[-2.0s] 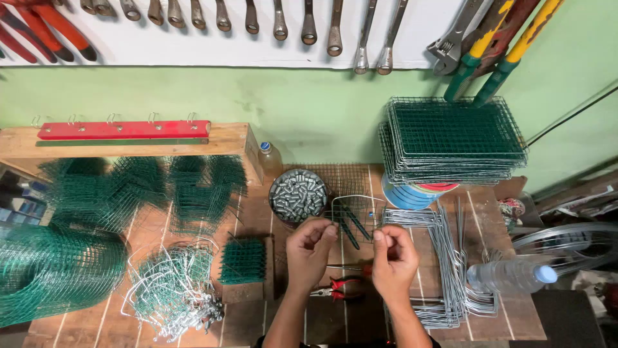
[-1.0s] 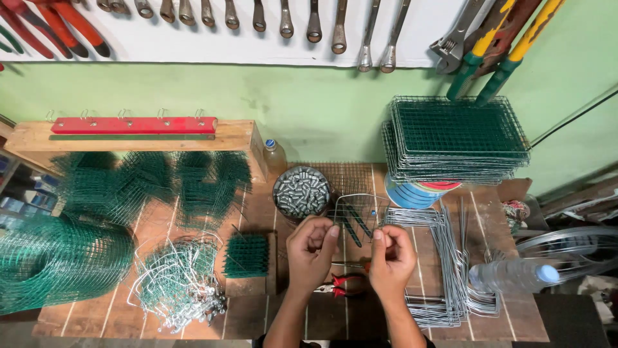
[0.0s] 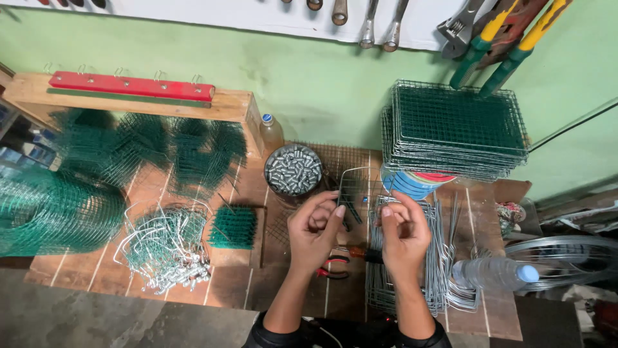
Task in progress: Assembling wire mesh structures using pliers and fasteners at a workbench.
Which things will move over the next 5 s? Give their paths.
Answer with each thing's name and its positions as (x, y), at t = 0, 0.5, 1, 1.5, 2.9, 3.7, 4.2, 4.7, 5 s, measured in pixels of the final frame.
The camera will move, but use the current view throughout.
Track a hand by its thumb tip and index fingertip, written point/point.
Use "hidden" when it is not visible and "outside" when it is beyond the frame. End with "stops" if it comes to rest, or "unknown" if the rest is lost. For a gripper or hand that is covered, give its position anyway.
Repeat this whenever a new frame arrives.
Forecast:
small bent wire frame with green mesh: (361, 193) (341, 185) (349, 187) (334, 174) (365, 178) (369, 181) (361, 179) (355, 175) (352, 181)
left hand: (341, 212)/(338, 195) (321, 194)/(317, 184) (326, 195)/(327, 194) (306, 180)/(305, 175) (340, 186)/(337, 177) (343, 185)/(340, 180) (337, 181)/(335, 176) (329, 181)/(330, 174) (325, 184)/(329, 181)
right hand: (385, 210)/(392, 193) (367, 204)/(379, 190) (371, 215)/(380, 200) (363, 195)/(364, 193) (389, 192)/(389, 190) (388, 197)/(389, 197) (378, 197)/(379, 195) (374, 194)/(376, 192) (373, 200)/(376, 196)

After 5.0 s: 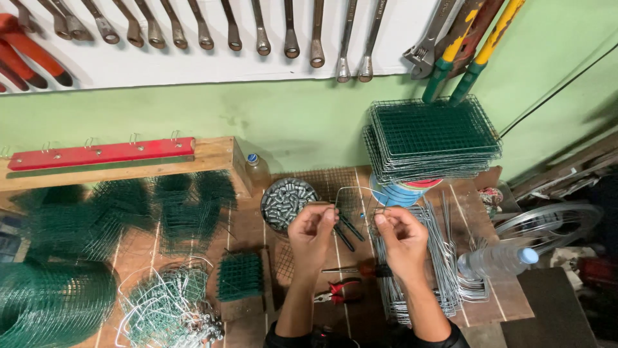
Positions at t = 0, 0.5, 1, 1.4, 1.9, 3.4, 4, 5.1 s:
right hand: (378, 219)/(380, 214) (369, 226)/(371, 220) (376, 220)/(378, 216) (366, 226)/(369, 221) (377, 221)/(381, 210) (384, 215)/(380, 214) (377, 218)/(377, 214) (374, 222)/(375, 215)

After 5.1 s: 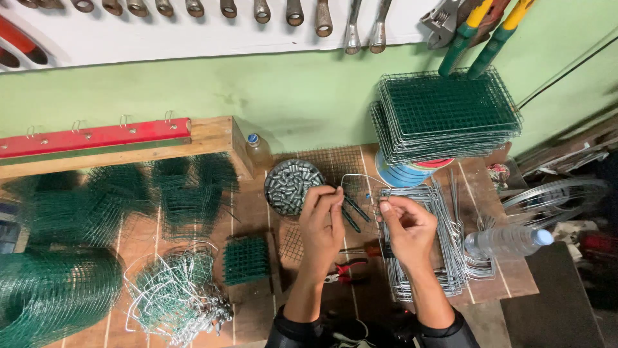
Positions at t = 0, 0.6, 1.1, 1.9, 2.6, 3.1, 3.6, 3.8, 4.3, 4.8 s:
small bent wire frame with green mesh: (360, 194) (365, 203) (344, 207) (375, 207) (359, 197) (362, 197) (357, 197) (355, 197) (349, 200) (349, 208)
left hand: (338, 199)/(341, 195) (341, 203)/(344, 198) (327, 200)/(326, 200) (344, 230)/(345, 220) (335, 225)/(335, 216) (342, 222)/(337, 210) (327, 221)/(334, 210) (331, 226)/(333, 211) (325, 227)/(330, 215) (335, 225)/(328, 223)
right hand: (384, 207)/(384, 199) (390, 207)/(390, 201) (368, 218)/(372, 212) (399, 207)/(397, 203) (378, 226)/(375, 206) (380, 230)/(379, 201) (382, 230)/(379, 207) (381, 232)/(376, 209) (372, 233)/(369, 212) (367, 232)/(367, 235)

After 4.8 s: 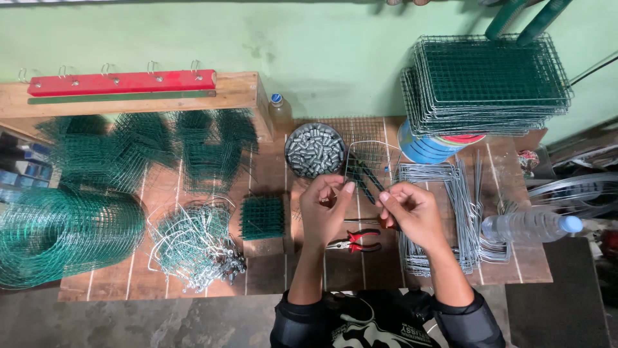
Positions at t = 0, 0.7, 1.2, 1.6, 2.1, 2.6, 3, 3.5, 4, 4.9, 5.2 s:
small bent wire frame with green mesh: (367, 170) (369, 170) (367, 175) (364, 175) (363, 198) (341, 259) (338, 246) (354, 252) (356, 201) (350, 207) (346, 208)
screwdriver with orange and black handle: (382, 221) (382, 221) (382, 221) (382, 221) (382, 221) (382, 221) (382, 221) (387, 225) (446, 209) (451, 237) (448, 236)
left hand: (351, 186)/(344, 184) (355, 183)/(345, 188) (348, 182)/(336, 203) (345, 183)/(335, 208) (340, 196)/(329, 169) (361, 253)/(367, 239) (359, 233)/(371, 224) (377, 237)/(385, 226) (397, 209)/(405, 196) (391, 225)/(402, 212) (390, 227)/(397, 215)
right hand: (383, 196)/(382, 200) (386, 190)/(382, 201) (384, 194)/(382, 206) (382, 195)/(380, 208) (387, 203)/(391, 197) (365, 253)/(362, 247) (383, 212)/(386, 197) (396, 236)/(391, 218) (451, 229)/(452, 208) (451, 246)/(461, 225) (451, 244)/(460, 226)

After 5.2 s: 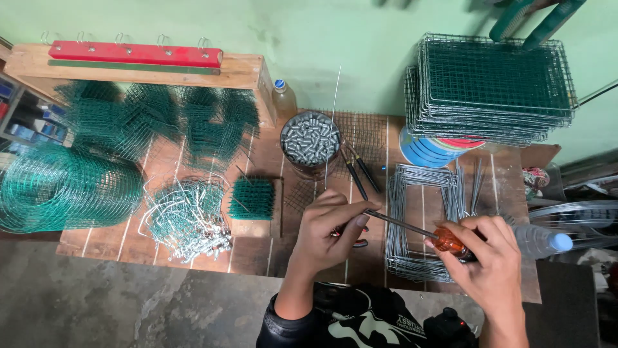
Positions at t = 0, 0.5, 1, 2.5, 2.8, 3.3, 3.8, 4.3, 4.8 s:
small bent wire frame with green mesh: (325, 191) (344, 203) (343, 207) (338, 219) (340, 220) (343, 218) (344, 219) (336, 219) (331, 223)
screwdriver with orange and black handle: (432, 235) (435, 240) (432, 245) (443, 263) (447, 267) (449, 269) (449, 275) (447, 267) (444, 254)
left hand: (367, 216)/(375, 204) (371, 227)/(376, 224) (376, 237)/(380, 231) (379, 259)/(367, 260) (387, 266)/(371, 263) (390, 268)/(383, 258) (384, 269)/(381, 263) (387, 261)/(374, 261) (392, 250)/(382, 250)
right hand: (433, 244)/(444, 225) (435, 251)/(446, 230) (432, 254)/(443, 232) (465, 276)/(450, 256) (473, 282)/(458, 258) (476, 284)/(458, 261) (472, 291)/(455, 275) (469, 283)/(457, 263) (455, 269)/(456, 246)

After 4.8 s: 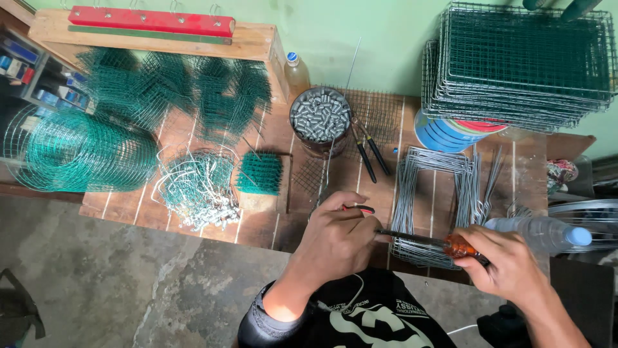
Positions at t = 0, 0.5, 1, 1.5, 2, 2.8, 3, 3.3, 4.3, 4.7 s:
small bent wire frame with green mesh: (320, 203) (307, 204) (305, 206) (320, 200) (316, 199) (365, 201) (341, 195) (322, 197) (318, 203) (313, 207)
screwdriver with orange and black handle: (442, 243) (440, 233) (438, 226) (438, 237) (437, 233) (449, 236) (445, 238) (440, 243) stops
left hand: (381, 234)/(369, 233) (374, 225)/(364, 233) (383, 214)/(365, 227) (383, 218)/(368, 226) (384, 218)/(364, 229) (394, 236)/(385, 235) (396, 231)/(379, 233) (395, 230)/(391, 211) (398, 241)/(387, 225) (398, 240)/(384, 229)
right hand: (452, 258)/(456, 235) (446, 246)/(461, 224) (443, 232)/(462, 218) (462, 249)/(454, 235) (453, 247)/(454, 226) (457, 249)/(467, 224) (463, 253)/(462, 227) (460, 262)/(455, 238) (463, 268)/(456, 240) (463, 263)/(459, 235)

